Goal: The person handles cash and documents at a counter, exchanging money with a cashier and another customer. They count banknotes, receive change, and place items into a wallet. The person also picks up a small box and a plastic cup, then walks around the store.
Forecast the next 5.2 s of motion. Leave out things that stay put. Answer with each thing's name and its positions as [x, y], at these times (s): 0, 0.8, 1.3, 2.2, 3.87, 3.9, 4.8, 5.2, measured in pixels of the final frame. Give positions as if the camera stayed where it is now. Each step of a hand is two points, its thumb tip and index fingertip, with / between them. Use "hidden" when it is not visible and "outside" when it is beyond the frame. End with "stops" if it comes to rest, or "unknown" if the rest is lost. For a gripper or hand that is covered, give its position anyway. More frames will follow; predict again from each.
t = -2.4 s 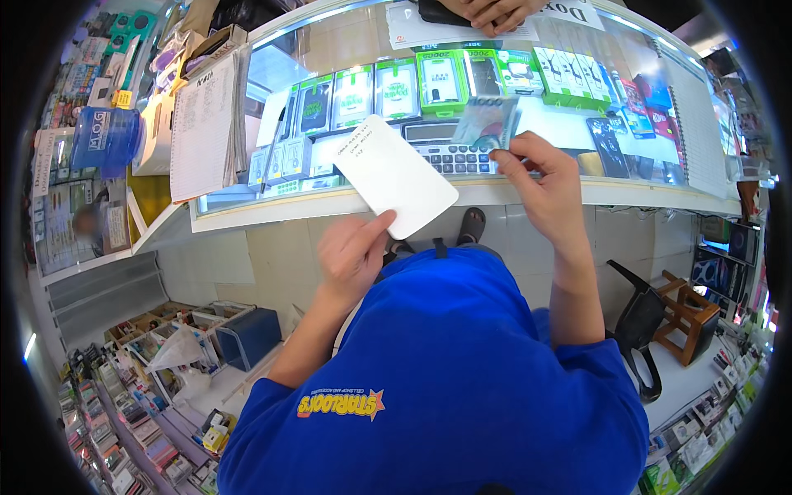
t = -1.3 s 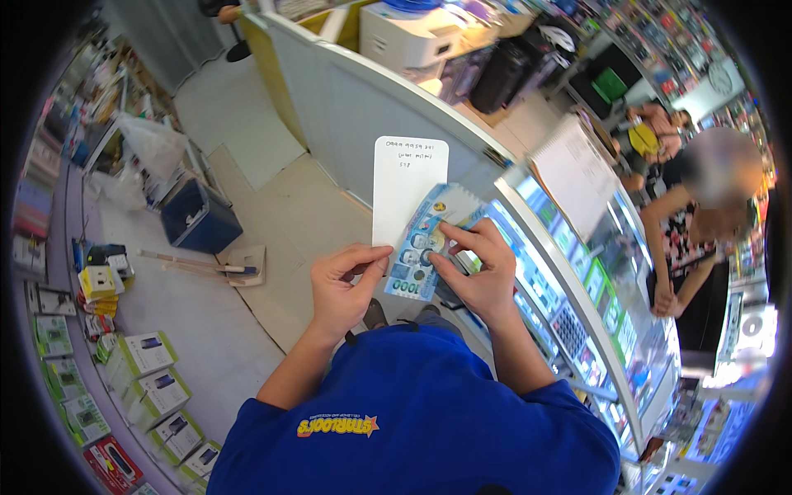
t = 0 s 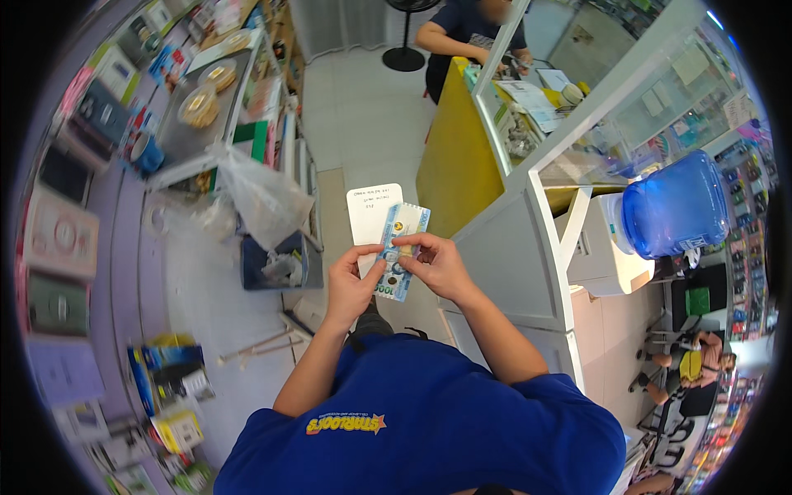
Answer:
white card with handwriting: [371, 220] [417, 95] [442, 82] [447, 76] [453, 78] [453, 78] [443, 108] [450, 116]
blue 1000-peso banknote: [400, 251] [426, 124] [447, 107] [439, 85] [438, 80] [437, 80] [419, 92] [425, 108]
left hand: [384, 262]/[382, 248] [415, 117]/[419, 110] [438, 100]/[439, 84] [423, 80]/[425, 84] [433, 69]/[431, 73] [431, 69]/[430, 73] [430, 90]/[424, 91] [434, 101]/[430, 103]
right hand: [400, 261]/[394, 243] [445, 161]/[444, 156] [457, 111]/[453, 118] [443, 82]/[438, 89] [463, 179]/[460, 183] [463, 179]/[460, 183] [463, 142]/[457, 146] [472, 124]/[461, 137]

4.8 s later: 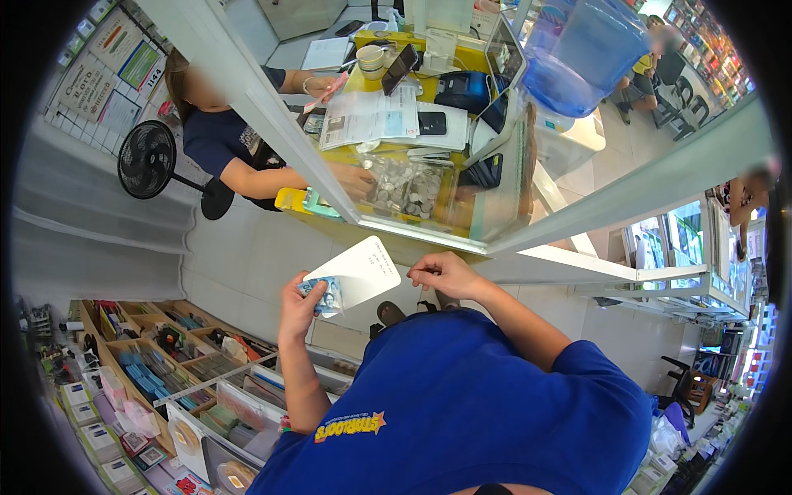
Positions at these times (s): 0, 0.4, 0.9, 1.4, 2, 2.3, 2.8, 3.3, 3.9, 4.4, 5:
white card with handwriting: [355, 273] [374, 276] [376, 279] [374, 280] [373, 281] [372, 279] [369, 279] [368, 278] [365, 279] [362, 282] [352, 278]
blue 1000-peso banknote: [324, 295] [347, 295] [347, 299] [348, 299] [347, 298] [345, 294] [342, 292] [345, 286] stops
left hand: [325, 280]/[323, 285] [342, 280]/[340, 283] [342, 282]/[339, 287] [341, 284]/[338, 288] [339, 282]/[339, 282] [337, 278]/[336, 277] [333, 275]/[333, 273] [333, 271]/[333, 267] [329, 270]/[328, 262] [329, 269]/[323, 256] [326, 264]/[327, 261]
right hand: [414, 275]/[411, 279] [405, 264]/[410, 280] [404, 268]/[409, 282] [404, 269]/[412, 284] [404, 271]/[414, 286] [402, 273]/[409, 288] [399, 275]/[402, 287] [398, 274]/[404, 286] [391, 258]/[389, 273] [347, 268]/[349, 267] [347, 273]/[343, 265]

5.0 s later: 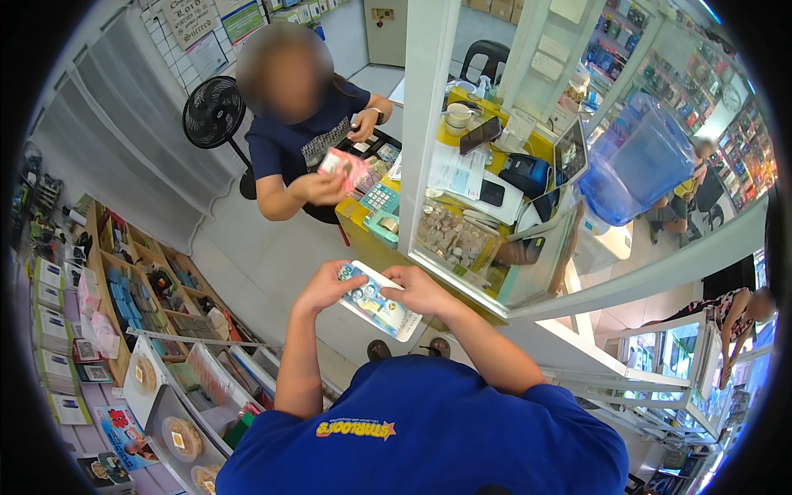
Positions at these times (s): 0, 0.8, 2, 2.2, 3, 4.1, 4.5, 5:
white card with handwriting: [384, 299] [371, 284] [377, 288] [377, 288] [377, 293] stops
blue 1000-peso banknote: [375, 301] [364, 282] [368, 285] [370, 286] [371, 291] stops
left hand: [367, 277]/[366, 276] [354, 252]/[353, 253] [357, 251]/[357, 255] stops
right hand: [382, 293]/[379, 285] [374, 277]/[373, 269] [382, 281]/[382, 270] [384, 282]/[382, 272] stops

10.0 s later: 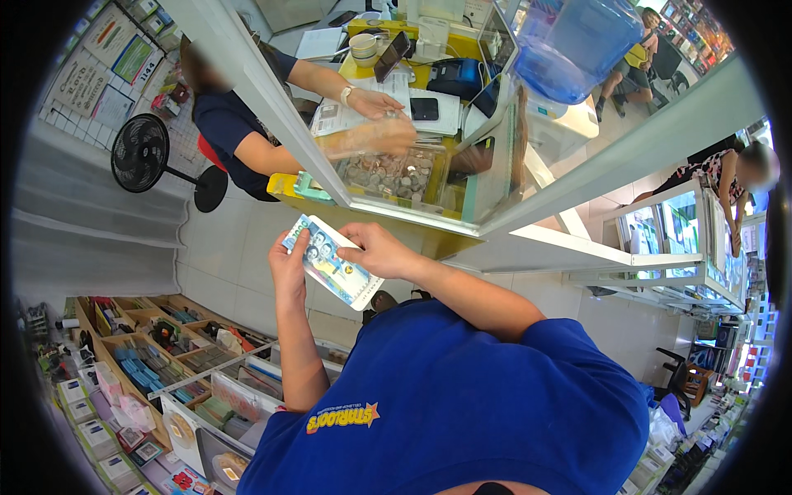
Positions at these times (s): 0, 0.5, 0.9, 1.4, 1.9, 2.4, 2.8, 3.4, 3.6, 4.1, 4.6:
white card with handwriting: [340, 262] [338, 254] [307, 228] [289, 208] [266, 180] [266, 180] hidden hidden hidden hidden hidden
blue 1000-peso banknote: [332, 261] [332, 253] [306, 221] [288, 202] [266, 171] [266, 171] hidden hidden hidden hidden hidden
handful of coins: hidden hidden hidden hidden [272, 246] [298, 269] [390, 307] [623, 332] [640, 329] [659, 340] [691, 324]
left hand: [304, 229]/[306, 231] [282, 226]/[299, 223] [246, 220]/[272, 197] [246, 225]/[251, 202] [256, 241]/[261, 225] [291, 257]/[291, 236] [368, 278]/[404, 255] [618, 292]/[635, 309] [642, 289]/[649, 315] [666, 323]/[668, 340] [678, 340]/[678, 348]
right hand: [339, 253]/[336, 244] [337, 245]/[336, 240] [314, 215]/[315, 211] [298, 193]/[302, 186] [293, 191]/[302, 184] [303, 240]/[300, 242] [403, 300]/[398, 287] [625, 338]/[634, 326] [641, 337]/[653, 326] [655, 343]/[667, 340] [679, 354]/[679, 352]

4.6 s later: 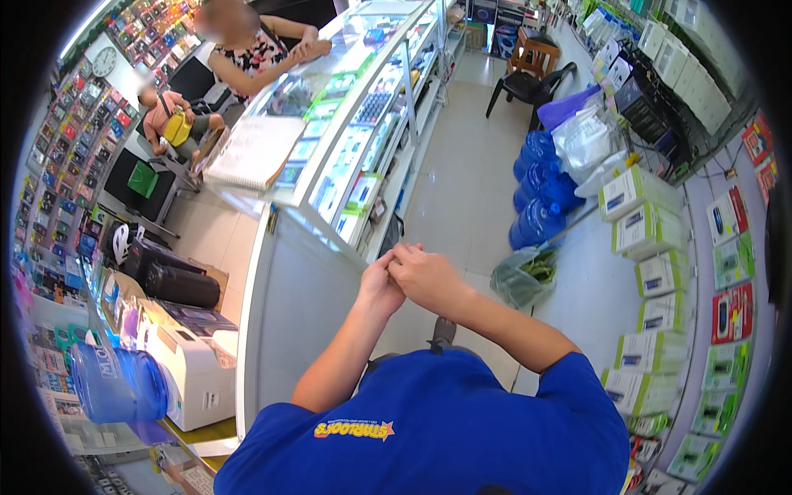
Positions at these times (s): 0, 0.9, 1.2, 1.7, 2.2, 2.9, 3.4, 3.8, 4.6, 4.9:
handful of coins: [337, 273] [365, 96] [334, 42] [303, 67] hidden hidden hidden hidden hidden hidden
ballpoint pen with black cap: hidden [312, 116] [312, 116] [312, 116] [312, 116] [327, 110] [337, 108] [339, 115] [328, 143] [326, 144]
left hand: [392, 249]/[410, 241] [357, 92]/[374, 86] [342, 87]/[363, 80] [361, 151]/[372, 145] [343, 169]/[353, 165] [349, 141]/[354, 137] [342, 111]/[338, 107] [340, 114]/[342, 113] [294, 146]/[301, 145] [289, 145]/[298, 143]
right hand: [402, 275]/[401, 270] [372, 89]/[365, 84] [339, 46]/[340, 42] [308, 65]/[307, 63] [309, 66]/[300, 65] [333, 111]/[332, 110] [347, 110]/[348, 114] [349, 116]/[357, 124] [386, 128]/[379, 124] [383, 117]/[377, 112]

